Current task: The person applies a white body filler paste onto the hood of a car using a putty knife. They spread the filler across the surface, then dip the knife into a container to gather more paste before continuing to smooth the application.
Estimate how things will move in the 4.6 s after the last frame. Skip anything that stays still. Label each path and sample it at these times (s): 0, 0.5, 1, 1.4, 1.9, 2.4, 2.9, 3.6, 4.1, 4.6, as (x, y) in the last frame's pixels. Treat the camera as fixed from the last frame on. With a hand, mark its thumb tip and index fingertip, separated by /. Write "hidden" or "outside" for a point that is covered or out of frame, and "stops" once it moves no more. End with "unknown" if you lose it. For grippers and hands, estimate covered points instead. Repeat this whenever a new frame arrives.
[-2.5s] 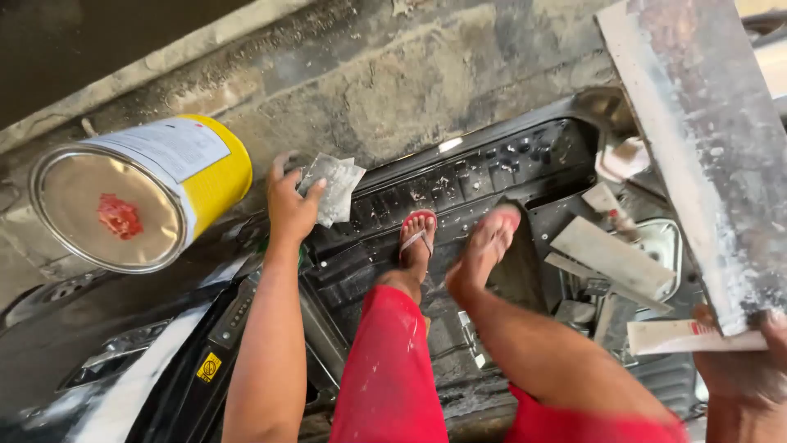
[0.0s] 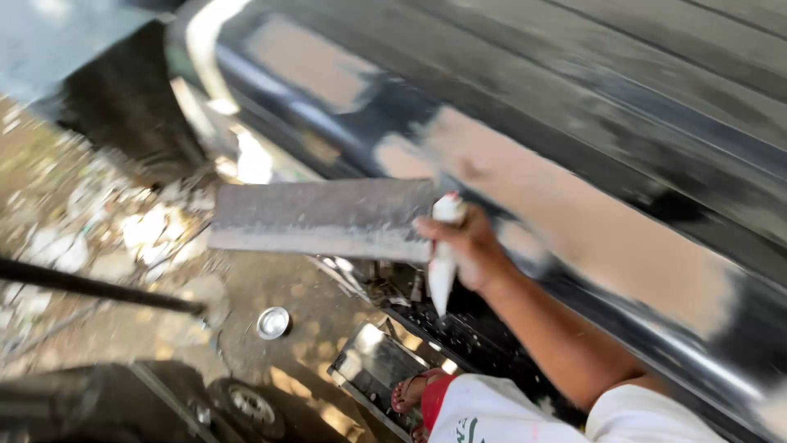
long metal spreader blade: (322, 219) (699, 302) outside outside outside stops
white hardener tube: (444, 252) (770, 417) outside outside outside stops
square metal putty scraper: hidden hidden (405, 244) (495, 171) (461, 121) (456, 135) (449, 140) (447, 140) (446, 133) (447, 132)

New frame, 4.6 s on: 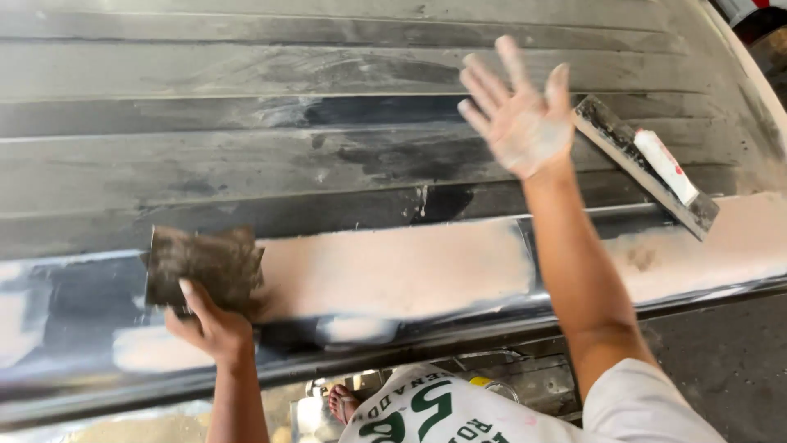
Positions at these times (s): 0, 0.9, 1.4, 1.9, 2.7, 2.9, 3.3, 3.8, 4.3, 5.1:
square metal putty scraper: (203, 271) outside outside (162, 270) (160, 281) (139, 304) (135, 301) (135, 306) (137, 305) (145, 294)
left hand: (198, 286)/(178, 277) outside outside (170, 303)/(165, 293) (157, 293)/(177, 314) (154, 341)/(139, 335) (146, 334)/(142, 331) (157, 337)/(143, 330) (150, 343)/(135, 338) (162, 331)/(142, 328)
right hand: (565, 68)/(504, 41) (243, 319)/(218, 257) (300, 363)/(272, 380) (438, 214)/(425, 232) (425, 144)/(423, 117) (479, 131)/(491, 106) (350, 136)/(350, 105) (336, 133)/(348, 99) (397, 115)/(420, 85) (361, 126)/(378, 94)

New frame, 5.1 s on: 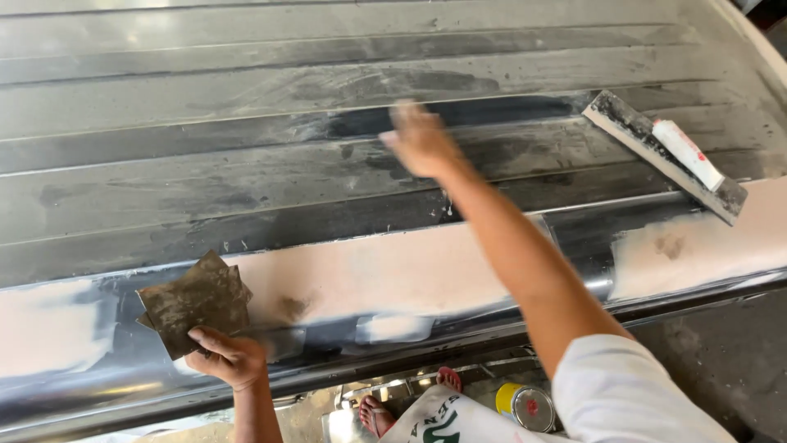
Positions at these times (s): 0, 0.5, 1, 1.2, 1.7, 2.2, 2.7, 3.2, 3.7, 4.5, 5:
square metal putty scraper: (194, 305) (199, 296) (364, 273) (443, 280) (486, 286) (638, 309) outside (693, 398) (531, 278) (533, 283) (599, 304)
square metal putty scraper: hidden hidden hidden (466, 321) (658, 306) (741, 372) outside (751, 414) (551, 388) (577, 336) (626, 242)
left hand: (210, 339)/(194, 337) (208, 328)/(196, 321) (343, 295)/(368, 311) (437, 300)/(439, 338) (476, 313)/(457, 267) (633, 290)/(616, 276) outside (682, 389)/(722, 365) (497, 299)/(492, 262) (515, 283)/(545, 246) (587, 305)/(599, 275)
right hand: (383, 135)/(396, 104) (287, 189)/(278, 165) (396, 306)/(417, 244) (453, 308)/(477, 256) (670, 309)/(668, 290) (734, 377)/(739, 347) outside/(768, 411) (754, 409)/(766, 366) (559, 389)/(557, 347) (569, 333)/(561, 301) (615, 259)/(610, 228)

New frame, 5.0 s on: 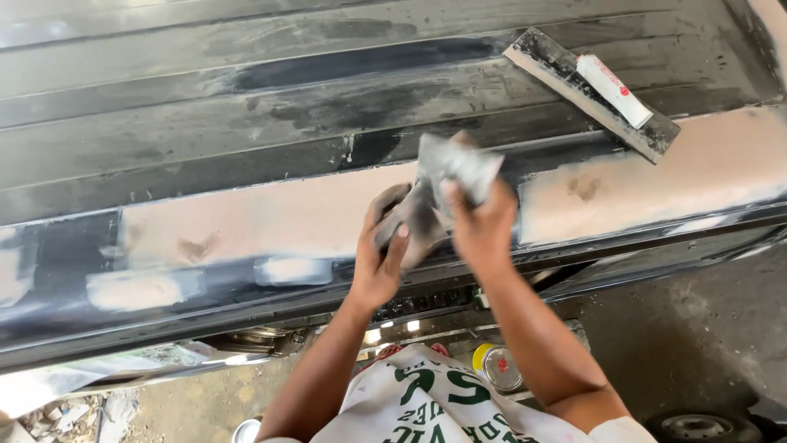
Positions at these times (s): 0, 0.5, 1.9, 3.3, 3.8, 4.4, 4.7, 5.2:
square metal putty scraper: (412, 224) (497, 244) (457, 201) (450, 214) (451, 219) (412, 161) (414, 159) (440, 177)
square metal putty scraper: (459, 169) (510, 182) (498, 235) (529, 203) (507, 198) (426, 265) (420, 271) (413, 239)
left hand: (402, 225)/(411, 195) (491, 259)/(520, 219) (459, 212)/(464, 186) (461, 226)/(456, 163) (443, 202)/(446, 201) (369, 126)/(414, 95) (361, 129)/(416, 89) (361, 182)/(459, 139)
right hand: (440, 184)/(452, 157) (488, 213)/(492, 154) (517, 242)/(500, 211) (531, 213)/(521, 176) (500, 207)/(504, 171) (429, 267)/(415, 241) (419, 267)/(403, 241) (426, 232)/(407, 201)

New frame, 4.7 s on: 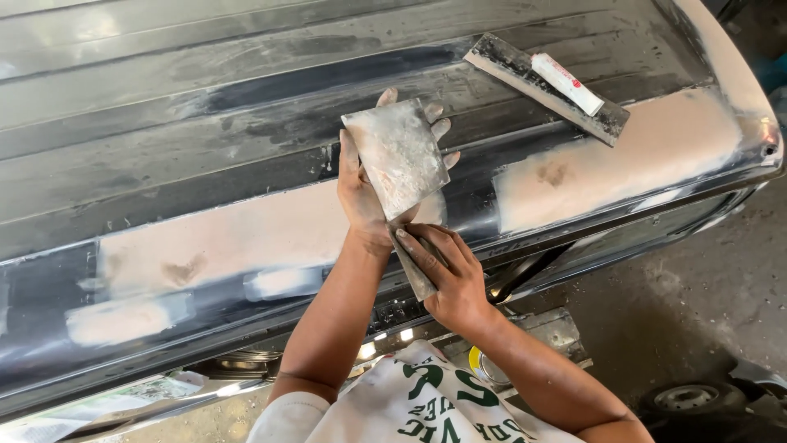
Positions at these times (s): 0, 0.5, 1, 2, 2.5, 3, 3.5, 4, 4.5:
square metal putty scraper: (396, 155) (422, 170) (448, 221) (523, 329) (495, 325) (490, 347) (488, 358) (492, 360) (491, 368)
square metal putty scraper: (413, 261) (403, 229) (497, 191) (561, 313) (463, 377) (486, 368) (484, 369) (493, 366) (492, 372)
left hand: (343, 131)/(392, 89) (348, 180)/(436, 134) (458, 237)/(436, 175) (538, 321)/(531, 332) (506, 324)/(495, 326) (496, 344)/(490, 348) (493, 353)/(490, 360) (499, 354)/(491, 360) (494, 359)/(497, 376)
right hand: (412, 257)/(394, 233) (415, 221)/(395, 193) (486, 217)/(496, 184) (555, 339)/(544, 350) (456, 388)/(449, 393) (483, 370)/(499, 373) (488, 370)/(496, 362) (479, 366)/(500, 358) (481, 370)/(505, 357)

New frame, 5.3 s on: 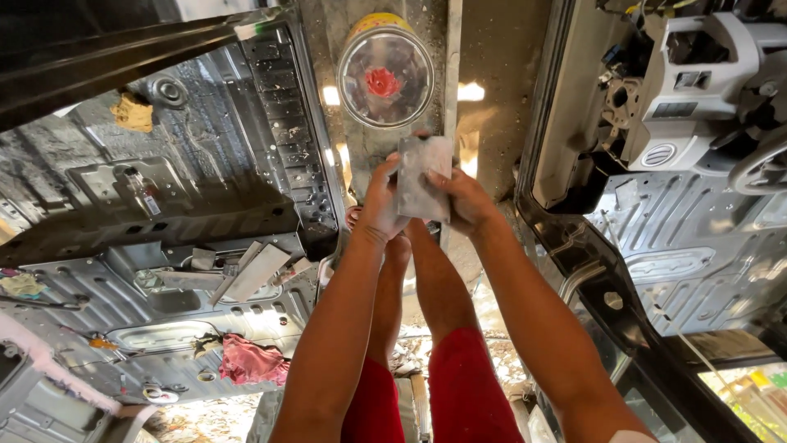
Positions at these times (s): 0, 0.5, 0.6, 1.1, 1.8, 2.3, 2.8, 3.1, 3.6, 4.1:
square metal putty scraper: (427, 178) (447, 125) (447, 125) (450, 127) (453, 126) (440, 135) (451, 118) (462, 93) (460, 74) (451, 57)
left hand: (402, 145)/(428, 142) (378, 82)/(338, 38) (390, 75)/(342, 26) (408, 88)/(355, 30) (420, 80)/(360, 31) (433, 96)/(357, 33) (430, 119)/(374, 30) (440, 112)/(375, 34) stops
right hand: (426, 171)/(417, 168) (444, 124)/(443, 127) (442, 124)/(442, 132) (444, 125)/(445, 120) (453, 124)/(451, 123) (438, 140)/(438, 123) (453, 127)/(451, 108) (461, 99)/(458, 92) (468, 80)/(461, 64) (454, 65)/(447, 50)

